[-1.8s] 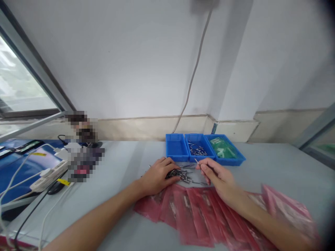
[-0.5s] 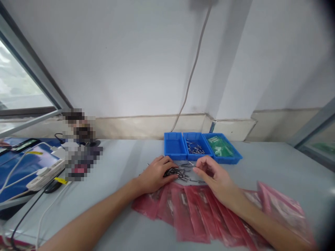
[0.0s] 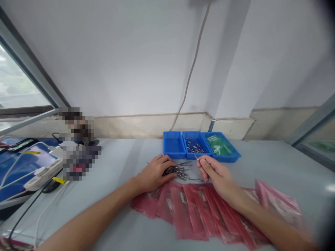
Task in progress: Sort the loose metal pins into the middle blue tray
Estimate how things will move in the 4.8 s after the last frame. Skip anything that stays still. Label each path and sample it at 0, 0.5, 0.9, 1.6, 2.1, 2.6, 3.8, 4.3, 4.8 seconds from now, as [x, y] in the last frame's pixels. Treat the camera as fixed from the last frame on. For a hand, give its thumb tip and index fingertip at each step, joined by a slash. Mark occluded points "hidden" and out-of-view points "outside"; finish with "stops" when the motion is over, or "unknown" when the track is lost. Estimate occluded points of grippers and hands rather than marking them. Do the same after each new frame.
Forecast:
small metal pin: hidden hidden hidden hidden hidden hidden [195, 164] [202, 156] [198, 158]
right hand: [201, 158]/[198, 168] [195, 163]/[197, 171] [196, 162]/[198, 169] [200, 158]/[200, 165] [198, 158]/[202, 168] [200, 156]/[196, 152] [197, 165]/[191, 161] [199, 157]/[200, 166] [198, 158]/[204, 167]

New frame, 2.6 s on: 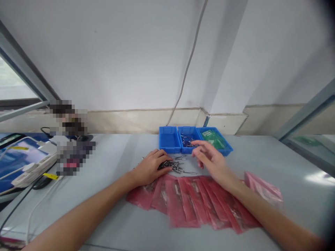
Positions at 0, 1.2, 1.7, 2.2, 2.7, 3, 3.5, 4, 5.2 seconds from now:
small metal pin: hidden [189, 157] [195, 150] [192, 151] [194, 147] hidden hidden hidden hidden
small metal pin: [189, 172] [189, 172] [189, 172] [189, 172] [189, 172] [189, 172] [187, 171] [186, 169] [187, 154]
right hand: [193, 150]/[190, 145] [191, 158]/[185, 154] [192, 151]/[193, 159] [192, 152]/[197, 160] [195, 147]/[199, 159] [199, 144]/[195, 147] [185, 168]/[185, 166] [188, 168]/[189, 171] [192, 155]/[193, 155]

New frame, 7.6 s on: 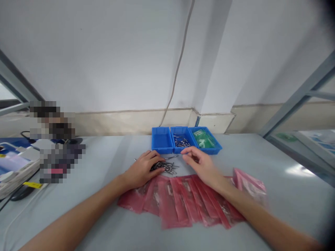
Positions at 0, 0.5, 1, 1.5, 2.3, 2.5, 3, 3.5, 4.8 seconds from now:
small metal pin: hidden [176, 168] [177, 163] [186, 147] hidden hidden hidden hidden hidden
small metal pin: hidden hidden hidden hidden hidden hidden [177, 167] [179, 166] [182, 153]
right hand: [184, 155]/[182, 154] [180, 166]/[180, 171] [183, 162]/[179, 165] [188, 148]/[189, 157] [184, 154]/[181, 157] [179, 166]/[172, 156] [182, 164]/[180, 168] [185, 164]/[180, 168] [187, 155]/[185, 160]

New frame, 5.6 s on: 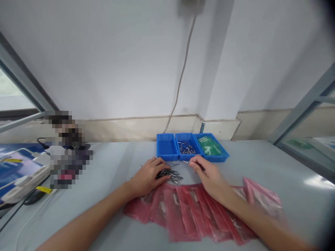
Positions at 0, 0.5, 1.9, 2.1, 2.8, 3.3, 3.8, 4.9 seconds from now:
small metal pin: [187, 162] [186, 161] [185, 161] [185, 161] [184, 162] [185, 162] [187, 160] [192, 158]
right hand: [192, 161]/[191, 168] [191, 163]/[189, 167] [190, 163]/[189, 166] [190, 163]/[189, 166] [190, 164]/[189, 167] [190, 164]/[188, 167] [191, 162]/[189, 165] [195, 158]/[195, 159]

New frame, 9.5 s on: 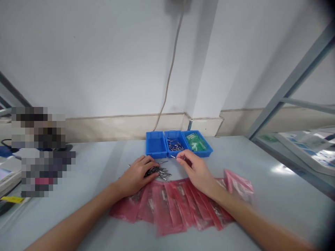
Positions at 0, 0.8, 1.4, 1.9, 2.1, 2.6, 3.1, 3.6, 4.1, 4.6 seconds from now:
small metal pin: [174, 157] [176, 154] [177, 155] [177, 155] [176, 155] [177, 154] [176, 156] [176, 156] [177, 156] [182, 150]
right hand: [179, 158]/[178, 161] [181, 156]/[181, 160] [181, 156]/[180, 160] [181, 156]/[180, 161] [181, 156]/[180, 160] [182, 155]/[181, 160] [180, 157]/[181, 160] [181, 156]/[181, 160] [180, 157]/[181, 160] [183, 151]/[184, 159]

